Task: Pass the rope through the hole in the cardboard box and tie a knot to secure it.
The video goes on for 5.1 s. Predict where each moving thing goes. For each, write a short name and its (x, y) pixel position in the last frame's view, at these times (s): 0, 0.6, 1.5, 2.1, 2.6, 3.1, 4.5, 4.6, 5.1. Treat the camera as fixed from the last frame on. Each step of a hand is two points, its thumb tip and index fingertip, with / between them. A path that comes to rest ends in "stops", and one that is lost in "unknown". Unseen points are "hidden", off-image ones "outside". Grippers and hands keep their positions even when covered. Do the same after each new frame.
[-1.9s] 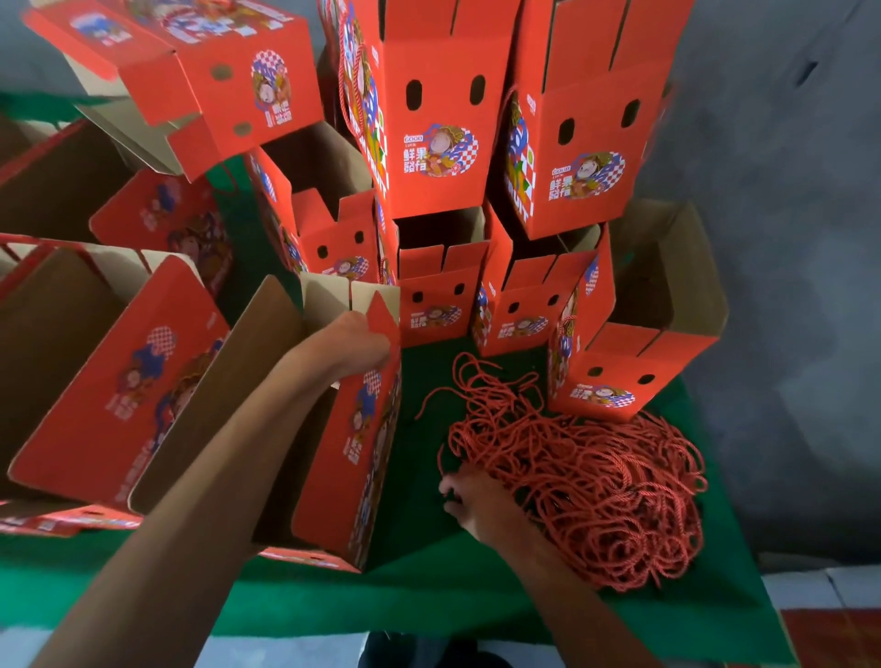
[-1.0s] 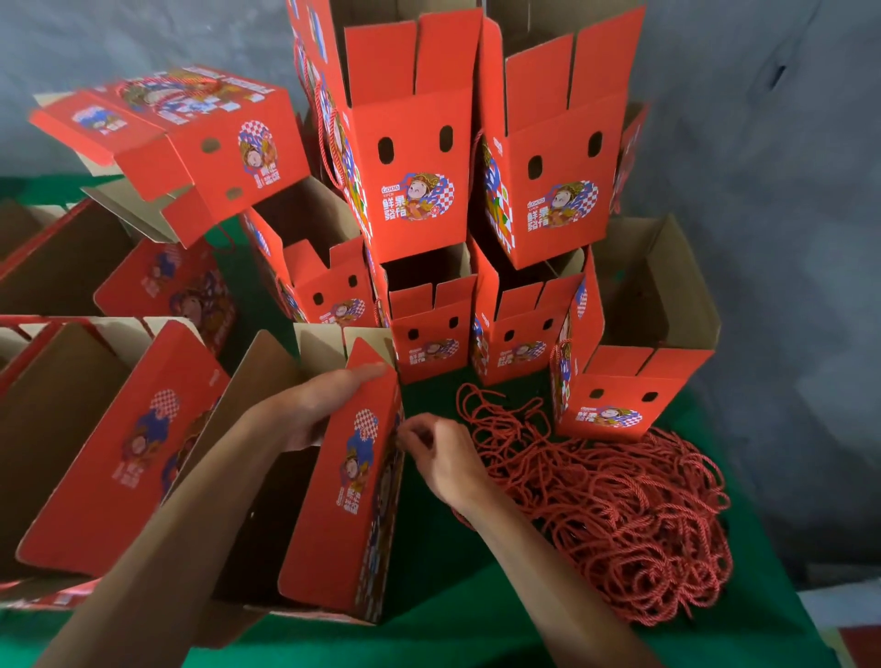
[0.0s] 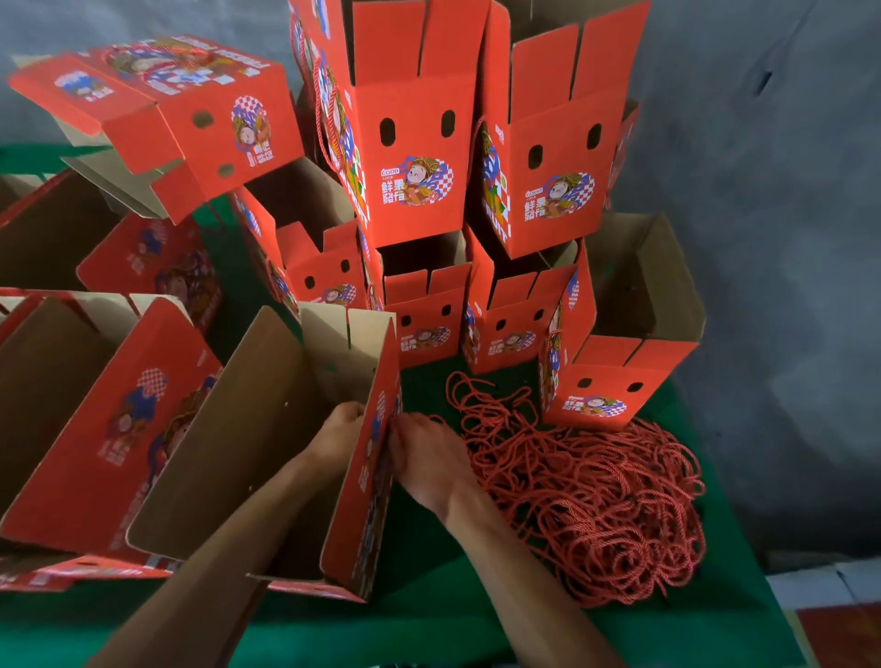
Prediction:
red cardboard fruit box: (296, 455) (297, 456) (318, 456) (318, 461) (320, 454) (325, 452) (428, 438) (427, 430) (376, 473)
short red rope: (432, 420) (415, 514) (415, 453) (416, 450) (414, 441) (416, 438) hidden hidden hidden
left hand: (379, 419)/(383, 421) (393, 401)/(402, 414) (379, 433)/(377, 441) (391, 407)/(393, 436) (404, 487)/(397, 486) (395, 490)/(395, 493) (331, 403)/(333, 392) (346, 398)/(345, 391) (391, 388)/(407, 363)
right hand: (389, 425)/(393, 435) (439, 493)/(443, 510) (408, 488)/(406, 489) (410, 488)/(419, 499) (403, 489)/(403, 491) (407, 483)/(406, 493) (532, 401)/(509, 417) (545, 394)/(523, 416) (531, 396)/(516, 405)

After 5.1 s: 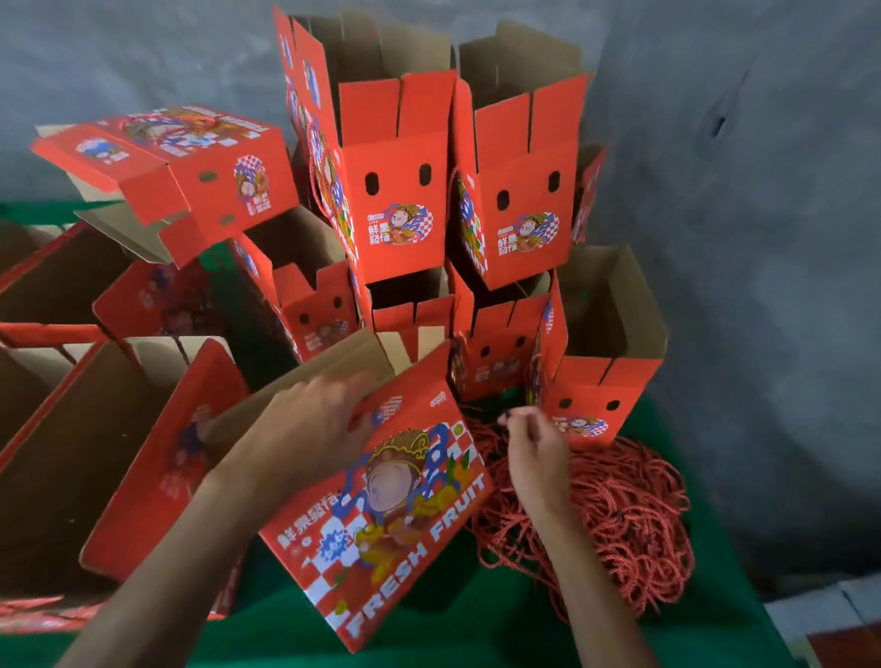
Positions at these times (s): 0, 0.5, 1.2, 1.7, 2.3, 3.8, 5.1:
red cardboard fruit box: (365, 489) (374, 496) (373, 493) (360, 488) (356, 481) (347, 487) (347, 486)
short red rope: (507, 424) (473, 447) (475, 434) (468, 444) (468, 444) (440, 497) (437, 488)
left hand: (377, 408)/(392, 386) (414, 410)/(441, 405) (445, 437)/(458, 451) (411, 438)/(413, 452) (453, 452)/(449, 440) (375, 439)/(389, 458) (372, 434)/(385, 458)
right hand: (512, 415)/(498, 423) (445, 450)/(445, 474) (447, 431)/(442, 447) (470, 451)/(469, 466) (499, 465)/(501, 451) (430, 543)/(435, 553) (430, 532)/(438, 537)

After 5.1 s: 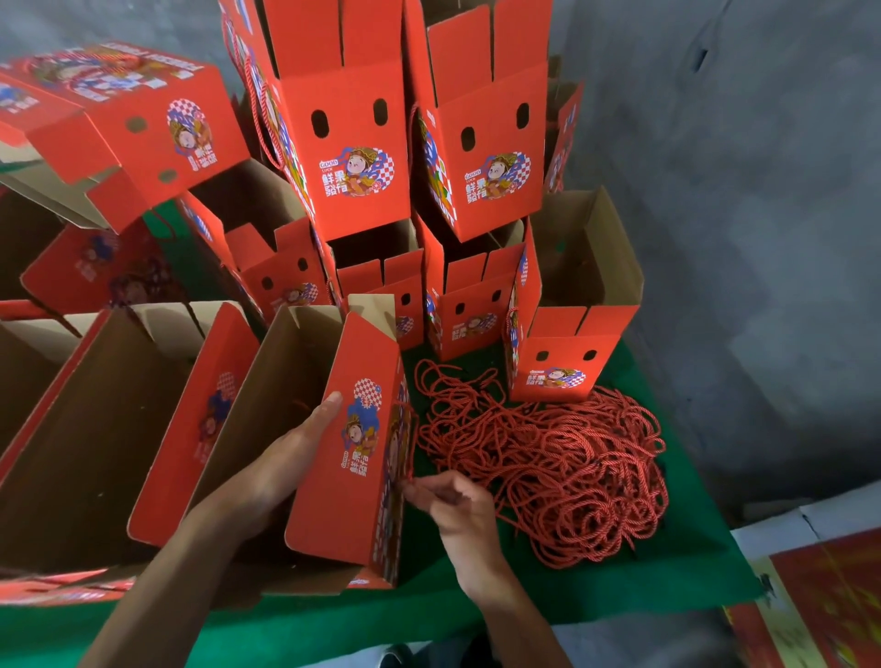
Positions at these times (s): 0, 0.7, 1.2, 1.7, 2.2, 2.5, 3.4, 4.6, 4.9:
red cardboard fruit box: (317, 452) (329, 448) (324, 430) (367, 375) (372, 377) (373, 383) (449, 244) (576, 97) (532, 109)
short red rope: hidden hidden hidden (298, 374) (297, 380) (297, 383) (298, 227) (471, 93) (439, 102)
short red rope: (413, 448) (421, 446) (405, 421) (405, 363) (395, 360) (390, 359) hidden hidden hidden
left hand: (338, 398)/(357, 422) (368, 424)/(394, 471) (389, 465)/(392, 470) (408, 373)/(411, 388) (270, 342)/(255, 302) (286, 412)/(307, 397) (391, 291)/(345, 213) (599, 117)/(529, 41) (545, 116)/(512, 54)
right hand: (407, 491)/(417, 495) (401, 486)/(410, 480) (392, 499)/(382, 464) (419, 445)/(436, 447) (368, 531)/(354, 472) (366, 522)/(356, 482) (448, 375)/(484, 275) (568, 190)/(590, 134) (529, 191)/(538, 136)

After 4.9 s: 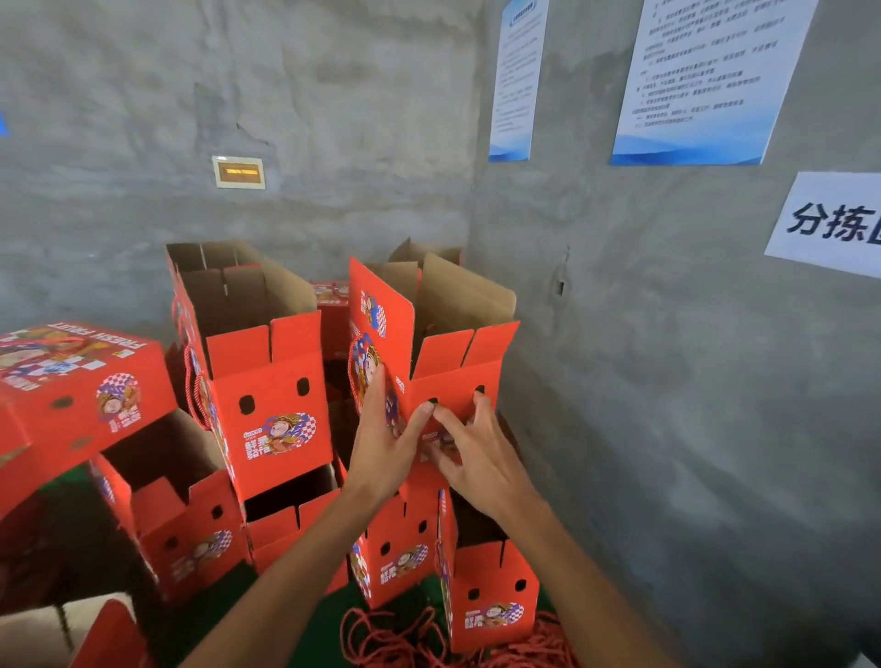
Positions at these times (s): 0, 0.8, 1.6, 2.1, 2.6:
red cardboard fruit box: (427, 372) (404, 373) stops
red cardboard fruit box: (76, 636) (76, 636) outside outside outside
left hand: (430, 400)/(401, 356) (302, 469)/(301, 424) (131, 660)/(133, 605) outside outside/(269, 655)
right hand: (430, 445)/(431, 402) (374, 469)/(372, 453) outside outside outside

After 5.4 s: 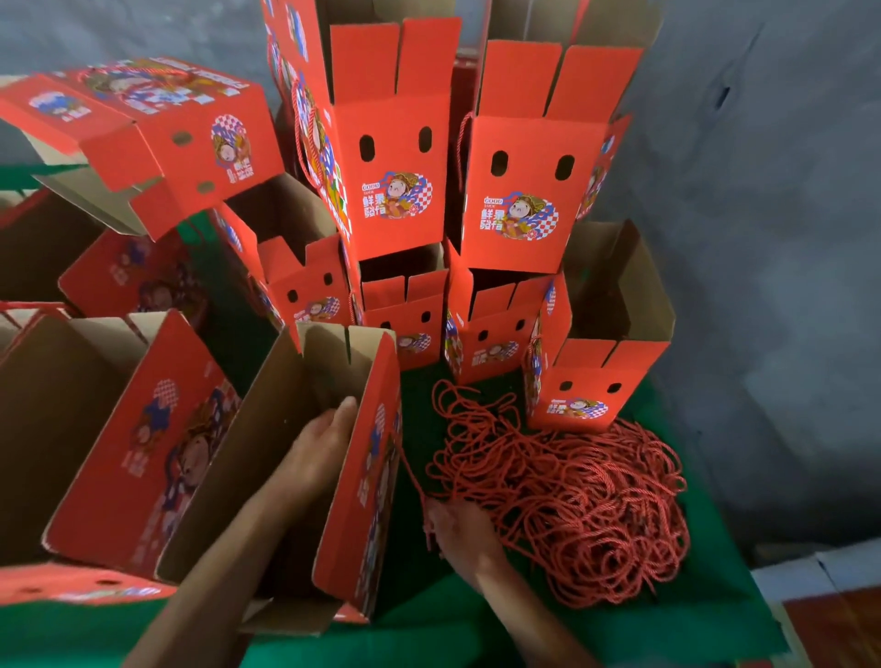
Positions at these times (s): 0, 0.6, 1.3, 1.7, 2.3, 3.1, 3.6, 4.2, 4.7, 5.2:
red cardboard fruit box: (303, 475) (296, 476) (326, 453) (330, 446) (326, 443) (342, 451) (375, 418) (347, 459) (345, 476) (331, 468)
short red rope: (417, 489) (408, 499) (411, 432) (408, 431) (415, 446) (419, 442) hidden hidden hidden hidden
short red rope: hidden hidden hidden hidden hidden hidden (516, 438) (449, 457) (439, 446) (438, 441)
left hand: (359, 396)/(372, 414) (354, 497)/(349, 485) (381, 444)/(386, 443) (391, 426)/(400, 441) (389, 495)/(387, 462) (265, 422)/(304, 413) (382, 427)/(380, 413) (428, 411)/(431, 418) (429, 417)/(429, 444) (390, 432)/(390, 425)
right hand: (433, 504)/(435, 536) (408, 468)/(409, 475) (416, 466)/(417, 469) (407, 470)/(407, 478) (448, 456)/(440, 457) (401, 482)/(409, 500) (511, 430)/(505, 434) (439, 441)/(444, 463) (424, 439)/(425, 447) (416, 447)/(417, 453)

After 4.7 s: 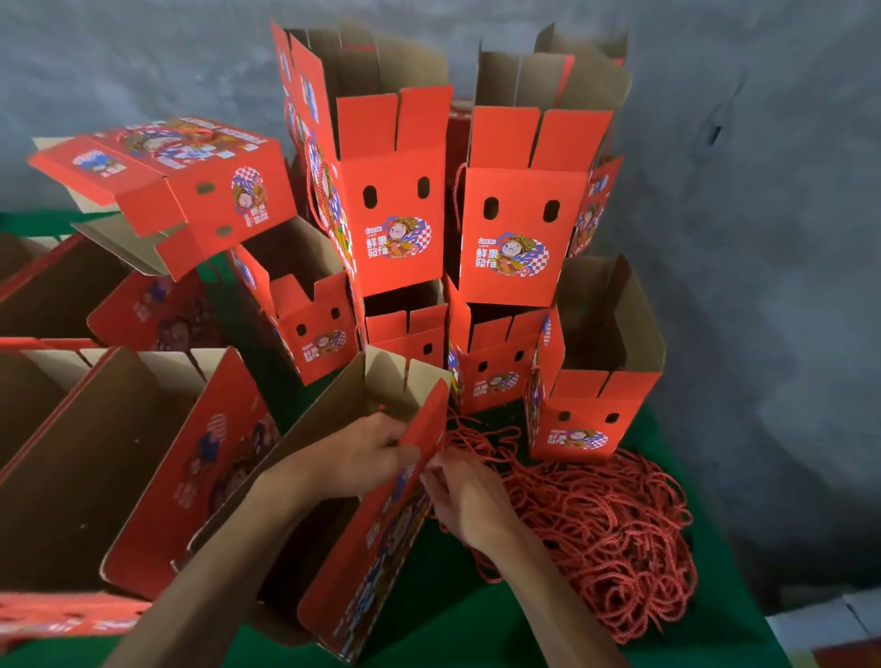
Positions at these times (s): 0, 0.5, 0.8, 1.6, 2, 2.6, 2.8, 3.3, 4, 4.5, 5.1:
red cardboard fruit box: (344, 503) (333, 496) (336, 491) (330, 490) (339, 487) (353, 482) (355, 486) (353, 482) (359, 483) (417, 439) (421, 430)
short red rope: (438, 475) (438, 470) (444, 494) (431, 535) (432, 542) (432, 500) (430, 501) (432, 467) (429, 474) hidden hidden
left hand: (426, 445)/(426, 472) (391, 461)/(391, 454) (391, 471)/(393, 459) (384, 483)/(380, 495) (363, 512)/(365, 506) (398, 479)/(403, 496) (392, 447)/(408, 479) (414, 519)/(409, 525) (418, 459)/(439, 480) (416, 411)/(431, 383) (370, 463)/(372, 436)
right hand: (423, 467)/(424, 476) (416, 476)/(417, 481) (469, 523)/(469, 544) (440, 539)/(439, 539) (406, 587)/(417, 598) (416, 534)/(406, 538) (411, 531)/(407, 541) (416, 491)/(401, 498) (387, 607)/(422, 487) (440, 553)/(437, 535) (418, 558)/(421, 518)

